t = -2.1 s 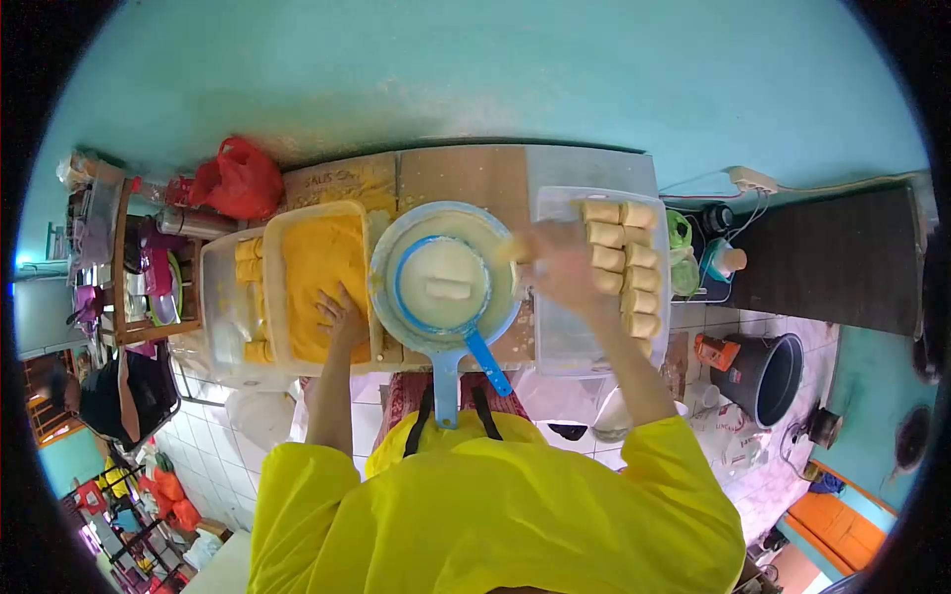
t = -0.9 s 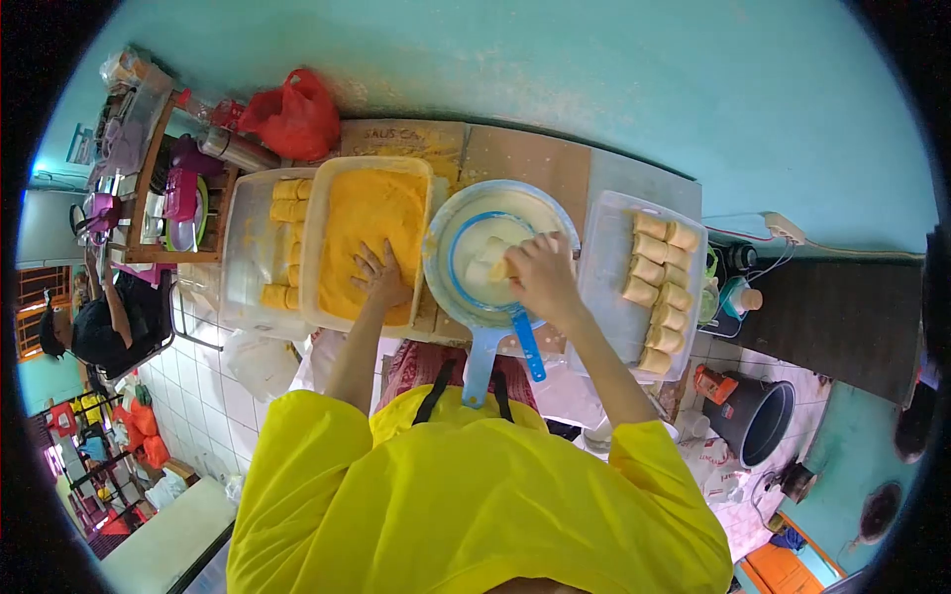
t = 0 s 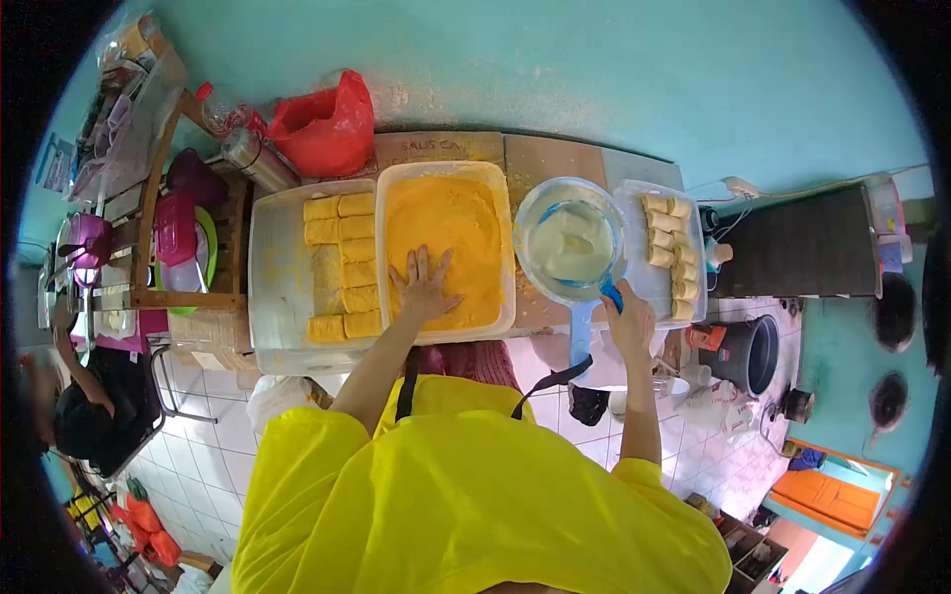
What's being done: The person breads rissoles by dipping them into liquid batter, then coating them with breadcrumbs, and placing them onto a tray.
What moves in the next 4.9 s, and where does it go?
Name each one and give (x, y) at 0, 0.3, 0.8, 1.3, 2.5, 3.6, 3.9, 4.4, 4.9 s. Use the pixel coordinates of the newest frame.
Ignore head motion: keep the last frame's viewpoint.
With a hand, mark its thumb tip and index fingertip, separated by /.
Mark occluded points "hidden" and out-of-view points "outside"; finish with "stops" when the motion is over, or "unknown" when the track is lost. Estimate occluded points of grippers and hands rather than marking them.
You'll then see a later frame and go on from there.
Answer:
blue plastic strainer: (574, 245) (574, 244) (600, 243) (585, 247) (581, 248) (461, 239) (456, 224) (468, 175) (584, 230)
right hand: (606, 297)/(618, 293) (595, 298)/(608, 296) (621, 297)/(634, 295) (597, 301)/(605, 293) (609, 324)/(611, 309) (535, 298)/(533, 292) (524, 284)/(521, 279) (517, 250)/(524, 248) (608, 291)/(612, 304)

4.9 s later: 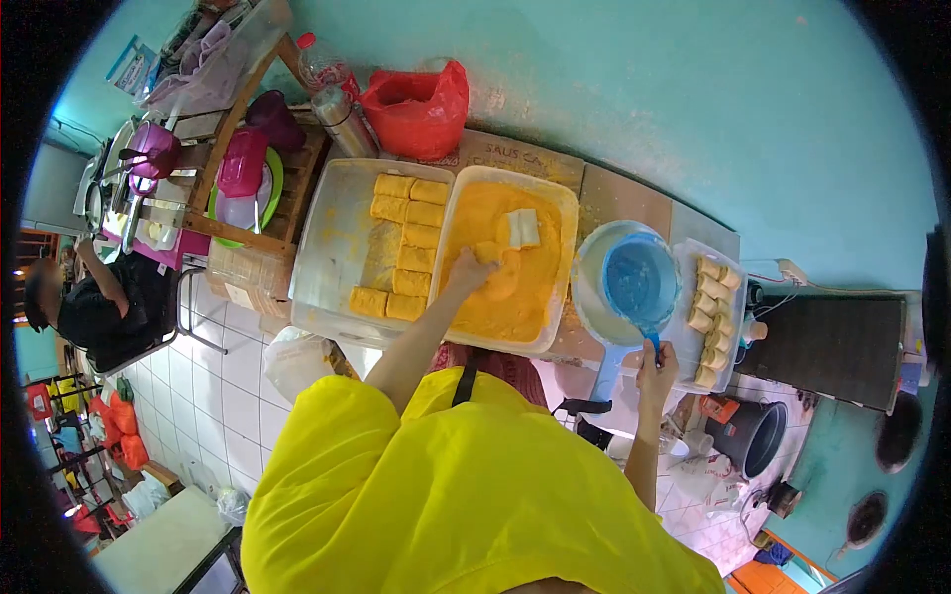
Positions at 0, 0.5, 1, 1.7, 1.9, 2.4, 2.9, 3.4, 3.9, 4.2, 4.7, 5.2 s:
blue plastic strainer: (640, 279) (628, 292) stops
rissole: (487, 254) (485, 274) (485, 274) (485, 274) (494, 274) (381, 230) stops
rissole: (516, 229) (516, 229) (516, 229) (516, 229) (516, 229) (516, 229) (516, 229) (516, 229) (522, 223) (513, 235) (495, 251) (492, 268)
left hand: (499, 266)/(475, 246) (495, 253)/(487, 241) (493, 220)/(476, 198) (496, 293)/(485, 258) (499, 295)/(499, 262) (394, 222)/(389, 212) (367, 224)/(372, 215) (485, 267)/(477, 258) (524, 233)/(485, 216) (513, 255)/(483, 223) (505, 272)/(488, 231) (507, 264)/(502, 271)

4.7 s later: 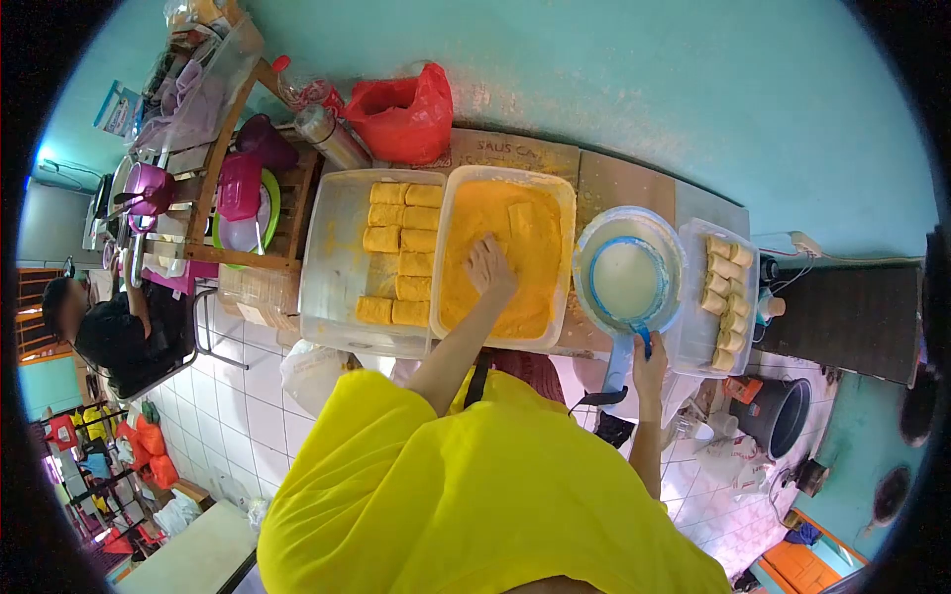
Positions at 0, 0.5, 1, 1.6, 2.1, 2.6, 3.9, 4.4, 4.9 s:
rissole: (484, 252) (489, 267) (486, 273) (483, 278) (484, 276) (488, 266) (491, 272) (379, 261) (378, 260)
left hand: (507, 269)/(485, 230) (508, 261)/(504, 268) (500, 294)/(475, 261) (492, 297)/(497, 255) (501, 250)/(485, 230) (498, 276)/(498, 256) (495, 288)/(492, 260) (377, 252)/(372, 248) (381, 236)/(368, 226)

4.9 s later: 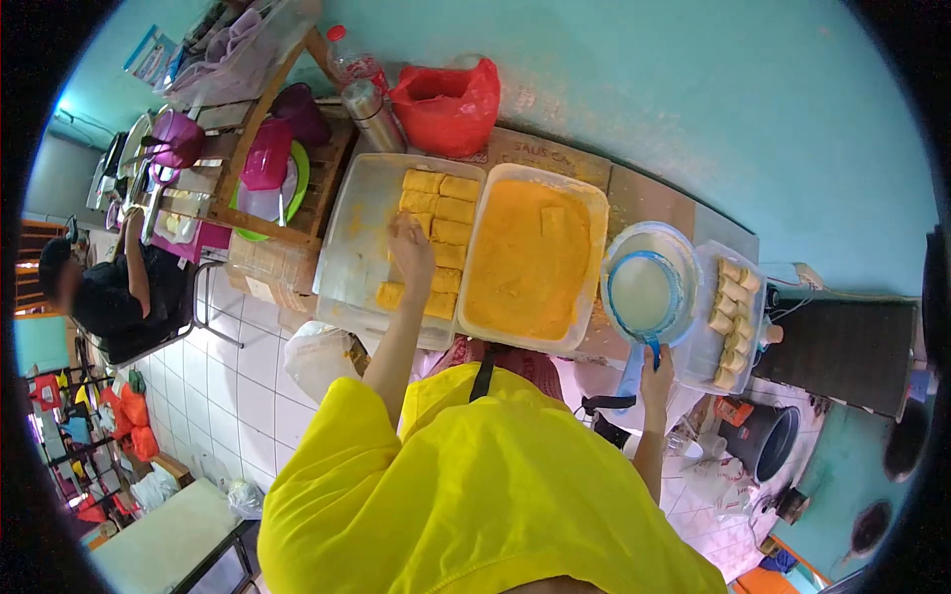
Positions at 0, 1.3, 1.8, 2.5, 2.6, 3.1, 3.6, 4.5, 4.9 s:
rissole: (553, 224) (553, 224) (558, 251) (533, 263) (528, 259) (526, 267) (529, 265) (483, 255) (398, 271)
left hand: (416, 222)/(404, 210) (549, 216)/(533, 199) (550, 267)/(545, 242) (537, 274)/(537, 251) (532, 265)/(530, 244) (519, 249)/(517, 244) (512, 268)/(494, 254) (495, 262)/(493, 238) (385, 253)/(383, 253)

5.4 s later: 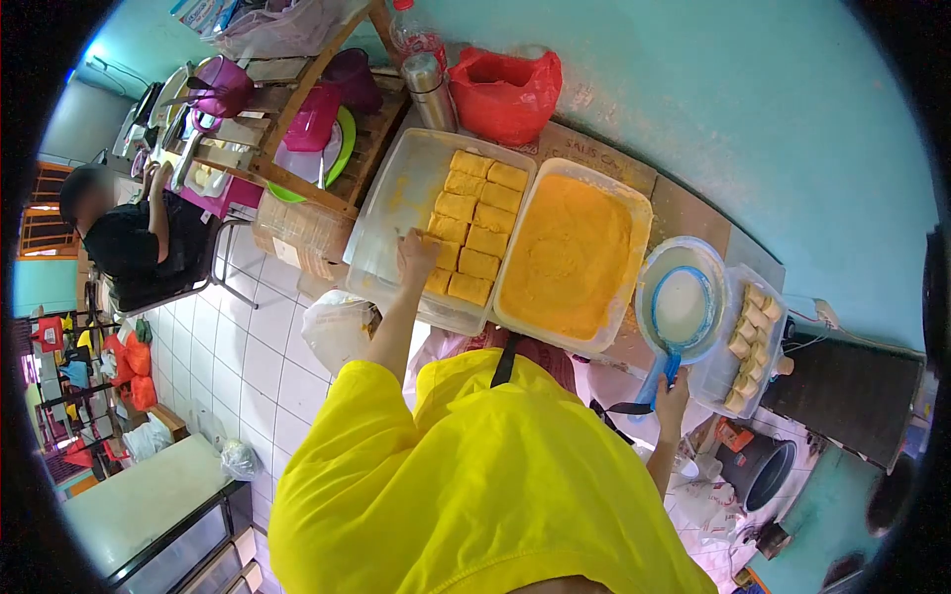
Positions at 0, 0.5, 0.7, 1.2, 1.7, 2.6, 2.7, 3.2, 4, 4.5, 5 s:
rissole: (739, 346) (739, 346) (739, 346) (739, 346) (739, 346) (652, 318) (653, 314) (653, 314) hidden hidden hidden
rissole: (773, 309) (773, 309) (773, 309) (773, 309) (773, 309) (773, 309) (773, 309) (769, 311) (658, 320) (658, 320) hidden
left hand: (432, 241)/(419, 231) (496, 230)/(490, 219) (494, 226)/(491, 217) (600, 306)/(606, 274) (577, 279)/(569, 244) (582, 251)/(588, 238) (562, 251)/(577, 231) (580, 281)/(566, 231) stops
right hand: (664, 375)/(676, 367) (662, 376)/(677, 365) (664, 375)/(676, 367) (717, 369)/(724, 368) (733, 355)/(747, 336) (695, 323)/(700, 310) (722, 313)/(731, 300) (771, 321)/(776, 305) (734, 302)/(740, 291) (742, 318)/(745, 299) (747, 321)/(741, 304)

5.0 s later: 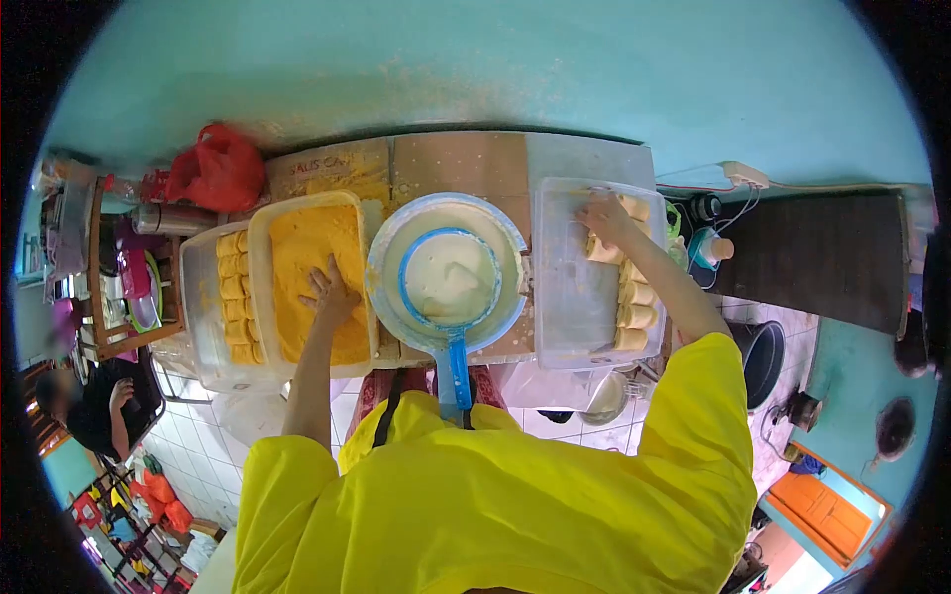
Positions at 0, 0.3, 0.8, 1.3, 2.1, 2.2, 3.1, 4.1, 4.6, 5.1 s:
blue plastic strainer: (449, 278) (449, 278) (449, 278) (449, 278) (454, 277) (460, 278) (452, 276) (428, 286) stops
rissole: (596, 209) (608, 211) (443, 286) (410, 297) hidden hidden hidden hidden hidden hidden
rissole: (602, 230) (606, 229) (451, 272) (419, 265) hidden hidden hidden hidden hidden hidden
right hand: (605, 238)/(585, 220) (605, 221)/(600, 219) (458, 295)/(454, 272) (435, 280)/(440, 266) (458, 355)/(473, 344) (455, 353)/(467, 340) (453, 355)/(467, 349) (428, 389)/(437, 383) (426, 392)/(437, 392) (428, 392)/(437, 392)

